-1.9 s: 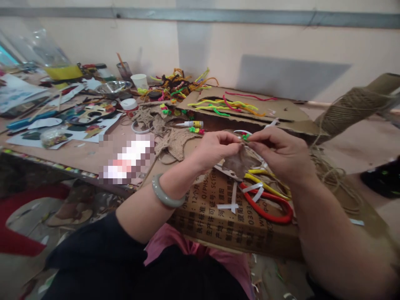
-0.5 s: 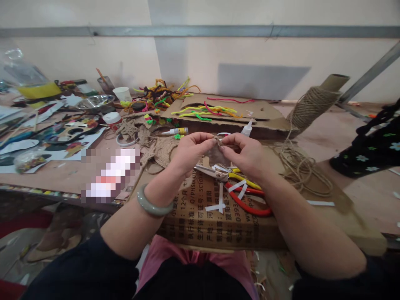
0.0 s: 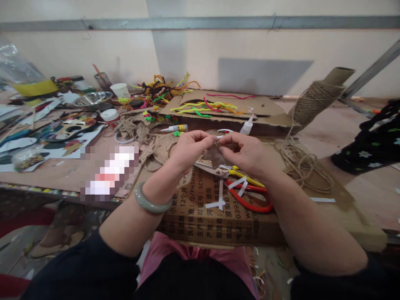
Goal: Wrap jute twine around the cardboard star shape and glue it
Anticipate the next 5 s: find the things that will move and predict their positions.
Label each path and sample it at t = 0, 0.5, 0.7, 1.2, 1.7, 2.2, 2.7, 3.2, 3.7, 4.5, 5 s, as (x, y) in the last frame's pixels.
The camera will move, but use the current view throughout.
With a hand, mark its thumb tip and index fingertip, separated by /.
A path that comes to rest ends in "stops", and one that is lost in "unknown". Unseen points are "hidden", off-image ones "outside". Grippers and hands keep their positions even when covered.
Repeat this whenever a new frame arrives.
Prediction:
cardboard star edged with jute twine: (214, 153) (215, 154) (213, 150) (217, 151) (220, 152) (219, 151) (222, 151) (225, 155) (225, 156) stops
left hand: (220, 137)/(213, 143) (226, 138)/(215, 149) (220, 138)/(213, 144) (217, 138)/(211, 145) (218, 139)/(213, 146) (218, 138)/(213, 145) (223, 132)/(216, 143) (226, 146)/(222, 139) (224, 145)/(222, 146) (222, 146)/(218, 152) (219, 147)/(219, 153)
right hand: (219, 149)/(215, 148) (222, 148)/(219, 147) (219, 149)/(216, 139) (225, 143)/(224, 144) (230, 139)/(229, 144) (230, 138)/(229, 140) (228, 142)/(224, 140) (230, 143)/(223, 143) (230, 145)/(222, 145) (226, 145)/(220, 140) (230, 141)/(228, 144)

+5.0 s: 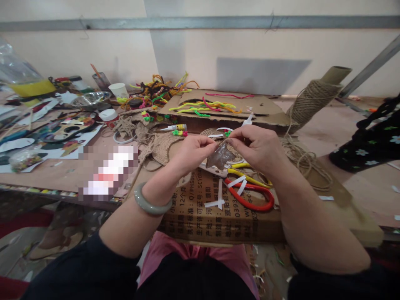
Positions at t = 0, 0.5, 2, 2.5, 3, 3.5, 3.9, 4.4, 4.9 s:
cardboard star edged with jute twine: (221, 156) (223, 156) (223, 161) (223, 165) (222, 153) (220, 151) (219, 154) (220, 158) (218, 160)
left hand: (218, 146)/(218, 152) (220, 147)/(219, 152) (229, 147)/(223, 151) (229, 155)/(224, 157) (220, 142)/(217, 147) (222, 139)/(220, 143) (220, 140)/(220, 143) (224, 145)/(220, 148) (222, 148)/(217, 149)
right hand: (229, 140)/(227, 143) (227, 140)/(225, 144) (226, 146)/(225, 150) (227, 151)/(229, 156) (229, 140)/(224, 141) (227, 141)/(220, 143) (223, 142)/(220, 143) (226, 145)/(223, 150) (225, 147)/(223, 151)

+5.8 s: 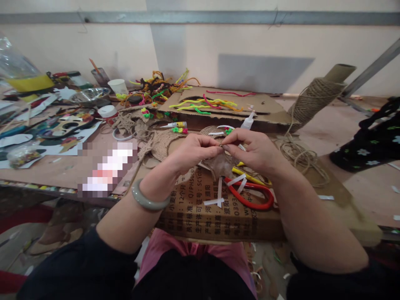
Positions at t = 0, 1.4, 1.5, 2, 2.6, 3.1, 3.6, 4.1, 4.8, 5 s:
cardboard star edged with jute twine: (220, 163) (218, 156) (218, 156) (218, 156) (215, 150) (217, 150) stops
left hand: (228, 152)/(223, 152) (227, 139)/(215, 146) (224, 141)/(215, 147) (224, 142)/(215, 147) (224, 135)/(213, 144) (220, 138)/(215, 145) (219, 139)/(213, 146) (219, 137)/(213, 145) (219, 138)/(214, 144) (222, 137)/(216, 146)
right hand: (225, 147)/(219, 149) (219, 149)/(220, 151) (219, 150)/(219, 151) (219, 149)/(220, 150) (220, 147)/(213, 137) (226, 139)/(223, 140) (227, 140)/(225, 143) (225, 139)/(224, 141) (226, 141)/(223, 142) (228, 141)/(224, 143)

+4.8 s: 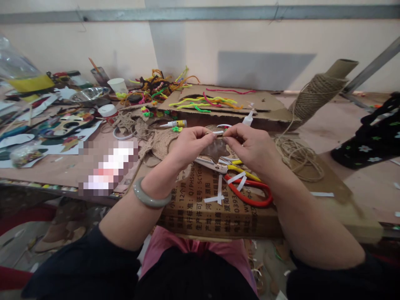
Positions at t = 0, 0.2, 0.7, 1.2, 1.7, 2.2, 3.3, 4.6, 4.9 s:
left hand: (219, 135)/(214, 142) (222, 135)/(216, 144) (219, 142)/(219, 145) (221, 144)/(222, 147) (219, 142)/(220, 145) (217, 136)/(216, 138) (222, 136)/(221, 139) (218, 131)/(212, 139) (222, 135)/(216, 141)

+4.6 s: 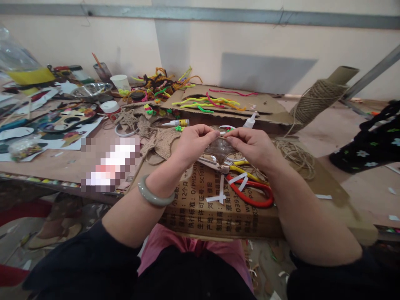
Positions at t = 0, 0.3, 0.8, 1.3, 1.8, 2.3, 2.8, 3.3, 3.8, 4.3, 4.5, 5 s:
cardboard star edged with jute twine: (221, 149) (222, 149) (221, 147) (222, 145) (221, 145) (220, 145) (220, 144) (222, 145) (220, 145) (219, 146) (223, 146) (224, 141)
left hand: (222, 132)/(215, 139) (226, 135)/(219, 142) (221, 134)/(217, 138) (221, 136)/(220, 135) (223, 134)/(221, 138) (221, 136)/(222, 137) (219, 139)/(223, 139) (226, 140)/(228, 138) (226, 136)/(223, 141) (224, 137)/(223, 140) (223, 137)/(223, 140) (222, 133)/(223, 136)
right hand: (226, 138)/(222, 141) (225, 139)/(222, 142) (227, 138)/(225, 142) (228, 136)/(226, 141) (229, 135)/(223, 139) (229, 138)/(227, 140) (228, 137)/(229, 139) (231, 137)/(227, 139) (229, 138)/(224, 139) (230, 137)/(224, 139) (231, 138)/(227, 139) (232, 130)/(231, 124)

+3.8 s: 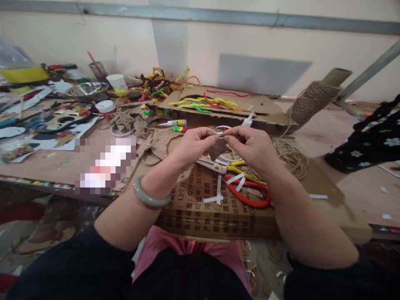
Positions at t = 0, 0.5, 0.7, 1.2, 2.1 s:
cardboard star edged with jute twine: (217, 145) (216, 146) (220, 146) (221, 142) (165, 215)
left hand: (223, 137)/(219, 141) (221, 137)/(220, 140) (220, 137)/(220, 140) (219, 133)/(220, 136) (157, 230)/(165, 229)
right hand: (226, 138)/(221, 139) (226, 137)/(221, 140) (228, 139)/(224, 139) (229, 130)/(228, 125) (126, 161)/(119, 166)

